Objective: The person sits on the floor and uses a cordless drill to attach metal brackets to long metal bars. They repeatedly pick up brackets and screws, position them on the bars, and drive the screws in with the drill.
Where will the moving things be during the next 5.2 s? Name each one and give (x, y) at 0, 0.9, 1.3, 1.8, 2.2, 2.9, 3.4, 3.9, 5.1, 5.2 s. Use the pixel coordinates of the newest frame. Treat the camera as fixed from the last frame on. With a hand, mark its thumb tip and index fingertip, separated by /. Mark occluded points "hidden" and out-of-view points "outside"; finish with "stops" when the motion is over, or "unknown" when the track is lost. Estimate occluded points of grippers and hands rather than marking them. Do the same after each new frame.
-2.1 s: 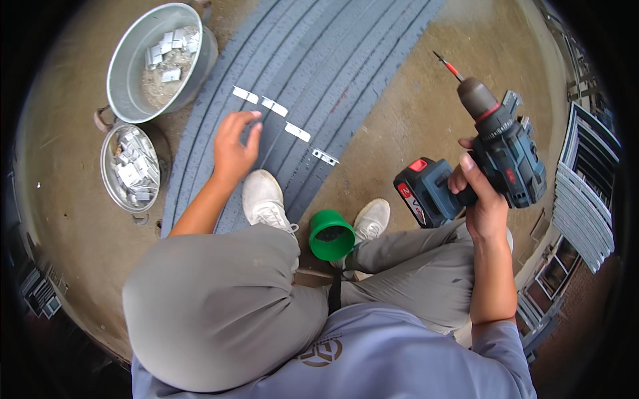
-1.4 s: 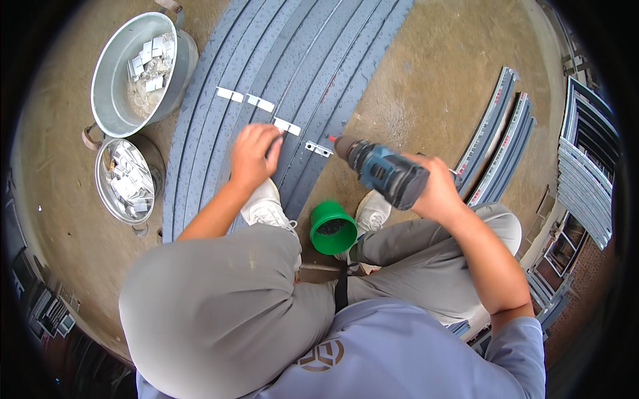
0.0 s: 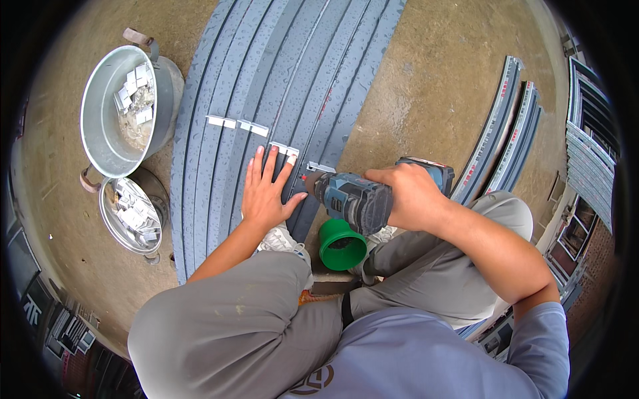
blue cordless drill: (357, 199) (356, 199) (356, 198) (357, 195) (357, 189) (307, 132) (276, 140) (258, 153) stops
right hand: (386, 205)/(363, 182) (386, 207)/(363, 183) (386, 205)/(364, 182) (385, 203)/(364, 179) (384, 200)/(365, 174) (333, 152)/(342, 139) (321, 146)/(328, 138) (304, 151)/(301, 140) (311, 142)/(306, 137) (310, 146)/(304, 141)

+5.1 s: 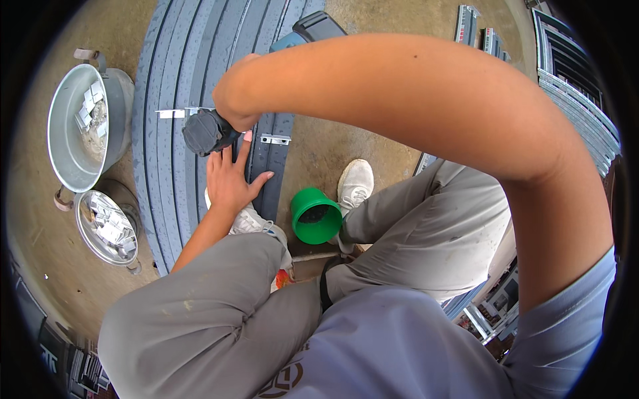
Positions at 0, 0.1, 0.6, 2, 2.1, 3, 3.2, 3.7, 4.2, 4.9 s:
blue cordless drill: (210, 130) (210, 133) (209, 136) (206, 142) stops
right hand: (254, 112)/(250, 110) (254, 116)/(249, 114) (255, 117)/(249, 112) (226, 121)/(224, 110) (228, 123)/(225, 111) (235, 127)/(230, 113) (235, 127)/(230, 113) (238, 128)/(231, 113) (239, 127)/(232, 112) (225, 122)/(221, 109)

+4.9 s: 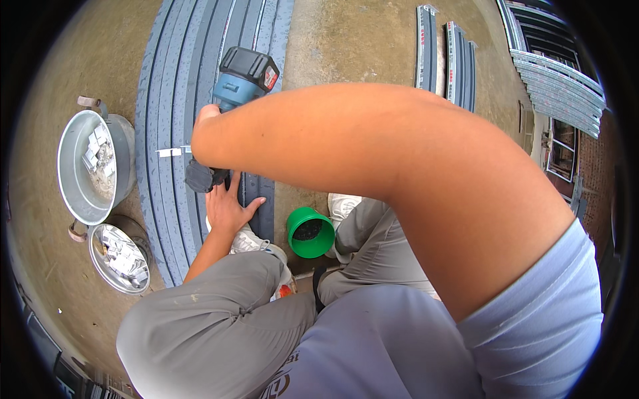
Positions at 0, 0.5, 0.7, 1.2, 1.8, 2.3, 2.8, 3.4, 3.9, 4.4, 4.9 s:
blue cordless drill: (205, 176) (206, 179) (209, 173) (212, 169) (201, 171) (302, 108) (303, 119) (301, 117) (297, 125) (297, 128) (296, 133)
left hand: (262, 201)/(238, 168) (263, 201)/(239, 170) (263, 201)/(239, 167) (262, 200)/(240, 167) (263, 197)/(240, 164) (237, 162)/(223, 150) (233, 162)/(225, 158) (233, 162)/(224, 159) (241, 167)/(219, 176) (239, 161)/(223, 171) (240, 161)/(223, 173)
right hand: (218, 155)/(213, 145) (208, 167)/(197, 171) (205, 155)/(198, 162) (211, 145)/(209, 138) (219, 136)/(214, 133) (319, 137)/(310, 117) (322, 129)/(310, 113) (319, 128)/(318, 116) (315, 133)/(309, 120) (318, 134)/(311, 121) (321, 137)/(310, 123)

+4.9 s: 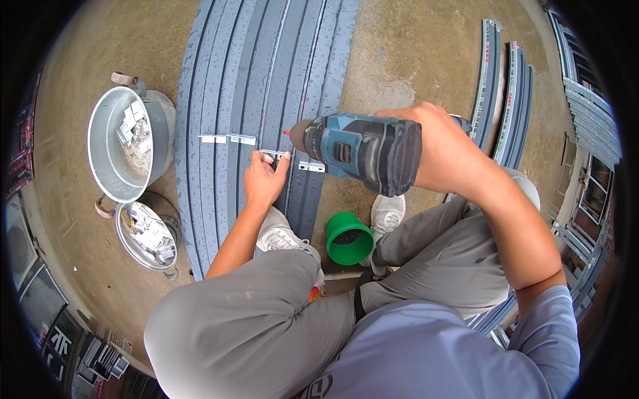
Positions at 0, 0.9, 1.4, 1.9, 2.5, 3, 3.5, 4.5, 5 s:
blue cordless drill: (361, 150) (382, 136) (376, 125) (403, 44) (400, 79) (399, 80) (381, 78) (384, 73) (378, 75)
left hand: (288, 156)/(268, 164) (334, 240)/(323, 235) (329, 223)/(318, 218) (252, 197)/(262, 188) (327, 214)/(325, 210) (334, 215)/(330, 215) (336, 222)/(331, 211) (329, 222)/(326, 211) (322, 212)/(321, 204)
right hand: (388, 159)/(378, 142) (411, 159)/(407, 143) (403, 161)/(401, 134) (411, 127)/(417, 92) (415, 126)/(416, 110) (414, 121)/(415, 106) (402, 123)/(400, 104) (407, 118)/(402, 102) (406, 120)/(396, 100)

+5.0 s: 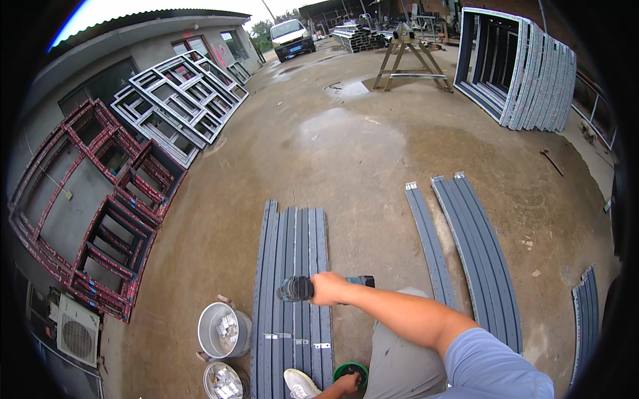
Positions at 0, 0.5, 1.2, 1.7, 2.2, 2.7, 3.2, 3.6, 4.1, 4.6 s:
blue cordless drill: (298, 289) (297, 283) (300, 302) (295, 299) (297, 296) (291, 292) (284, 331) (285, 334) stops
small black screw: hidden hidden (219, 304) (221, 305) (224, 305) (256, 307) hidden hidden hidden hidden
left hand: (358, 384)/(358, 380) (256, 320)/(259, 315) (205, 298)/(223, 298) (207, 302)/(222, 300) (211, 300)/(230, 295) (223, 293)/(230, 289) (271, 318)/(281, 328) (273, 324)/(281, 331) stops
right hand: (314, 299)/(314, 295) (308, 300)/(314, 291) (293, 327)/(285, 317) (286, 325)/(280, 316) (293, 321)/(288, 310) (291, 313)/(295, 304) (296, 335)/(303, 331) stops

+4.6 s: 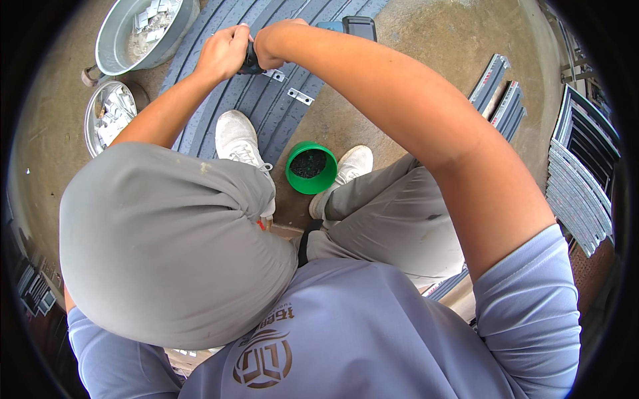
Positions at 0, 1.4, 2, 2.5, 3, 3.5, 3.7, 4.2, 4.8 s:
blue cordless drill: (251, 57) (253, 60) (255, 59) (255, 60) (253, 61) (392, 79) (409, 109) (422, 99) (428, 115)
left hand: (246, 26)/(245, 41) (245, 33)/(244, 44) (245, 32)/(246, 41) (242, 32)/(242, 40) (238, 28)/(245, 45) (176, 117)/(185, 121) (203, 193)/(205, 197) (204, 231)/(205, 236) (168, 199)/(170, 203)
right hand: (284, 57)/(281, 59) (285, 61)/(281, 60) (287, 60)/(282, 60) (285, 56)/(278, 54) (285, 55)/(279, 55) (424, 85)/(408, 71) (445, 118)/(424, 98) (447, 109)/(435, 89) (464, 125)/(455, 106)

